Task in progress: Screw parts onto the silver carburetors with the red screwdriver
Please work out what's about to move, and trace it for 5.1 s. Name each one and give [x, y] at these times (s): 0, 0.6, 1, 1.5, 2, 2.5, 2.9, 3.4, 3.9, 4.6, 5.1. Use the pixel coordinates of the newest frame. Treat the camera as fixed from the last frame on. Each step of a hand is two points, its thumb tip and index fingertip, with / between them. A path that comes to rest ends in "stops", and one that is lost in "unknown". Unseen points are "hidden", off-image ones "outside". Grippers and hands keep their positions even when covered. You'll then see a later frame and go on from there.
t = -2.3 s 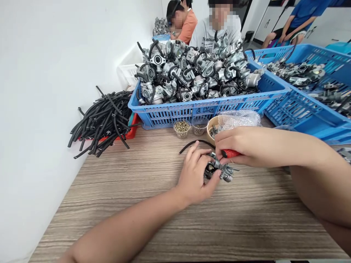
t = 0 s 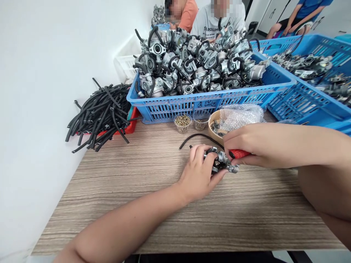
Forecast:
red-handled screwdriver: [240, 153] [238, 155] [235, 154] [233, 156] [237, 157] [231, 158] [234, 158] [232, 159] [230, 157] stops
left hand: [227, 172]/[219, 158] [227, 172]/[219, 158] [226, 171]/[219, 159] [225, 171]/[219, 157] [225, 172]/[218, 159] [224, 172]/[217, 159] [222, 171]/[218, 160] [221, 170]/[217, 159] stops
right hand: [233, 163]/[238, 164] [233, 162]/[238, 165] [230, 163]/[232, 162] [227, 164]/[228, 163] [235, 162]/[236, 165] [232, 162]/[232, 163] [233, 165]/[229, 162] [235, 162]/[231, 163] [230, 164]/[228, 162] stops

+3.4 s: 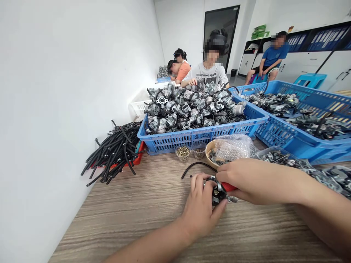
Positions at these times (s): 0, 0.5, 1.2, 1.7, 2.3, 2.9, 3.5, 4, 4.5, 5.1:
right hand: [233, 190]/[229, 191] [229, 192]/[227, 190] [232, 185]/[228, 190] [230, 195]/[226, 189] [229, 198]/[225, 189] [229, 189]/[229, 188] [230, 191]/[226, 189] [230, 193]/[227, 190] [231, 187]/[229, 188] [232, 192]/[231, 190]

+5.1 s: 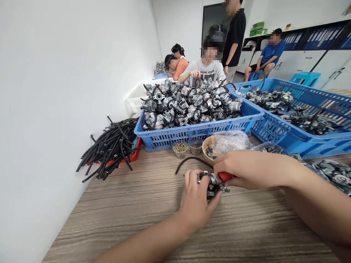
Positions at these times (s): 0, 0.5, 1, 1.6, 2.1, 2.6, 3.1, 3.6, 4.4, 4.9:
red-handled screwdriver: [227, 176] [225, 178] [224, 175] [263, 144] [260, 149] [256, 152] [251, 154] [245, 160] [242, 155] [240, 153]
left hand: [217, 191]/[212, 183] [218, 191]/[211, 182] [217, 191]/[211, 182] [217, 193]/[210, 177] [218, 191]/[217, 181] stops
right hand: [227, 186]/[226, 184] [225, 183]/[224, 183] [224, 186]/[223, 180] [279, 119]/[272, 144] [284, 130]/[274, 149] [272, 132]/[266, 154] [261, 136]/[260, 154] [254, 161]/[241, 175] unknown

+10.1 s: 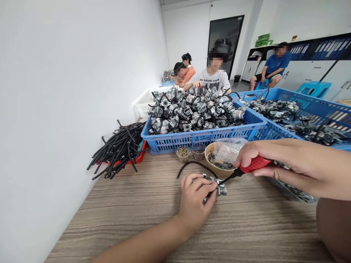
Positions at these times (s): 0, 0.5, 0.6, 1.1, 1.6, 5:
right hand: [256, 174]/[249, 172] [249, 182]/[247, 175] [255, 184]/[245, 177] [247, 184]/[231, 172] unknown

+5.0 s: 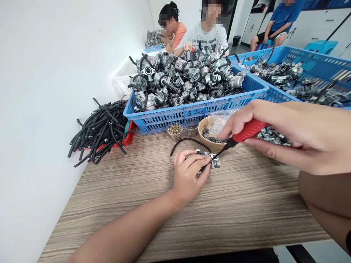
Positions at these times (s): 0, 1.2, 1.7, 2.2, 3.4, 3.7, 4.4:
red-handled screwdriver: hidden [239, 141] [234, 134] [240, 140] [243, 146] [240, 160] [241, 170]
silver carburetor: [207, 160] [208, 161] [208, 160] [208, 159] [212, 161] [220, 173] [214, 170]
left hand: [208, 164]/[212, 161] [210, 164]/[212, 161] [210, 164]/[213, 160] [210, 163]/[212, 160] [214, 165]/[215, 162] [221, 176]/[223, 175] [211, 169]/[213, 164]

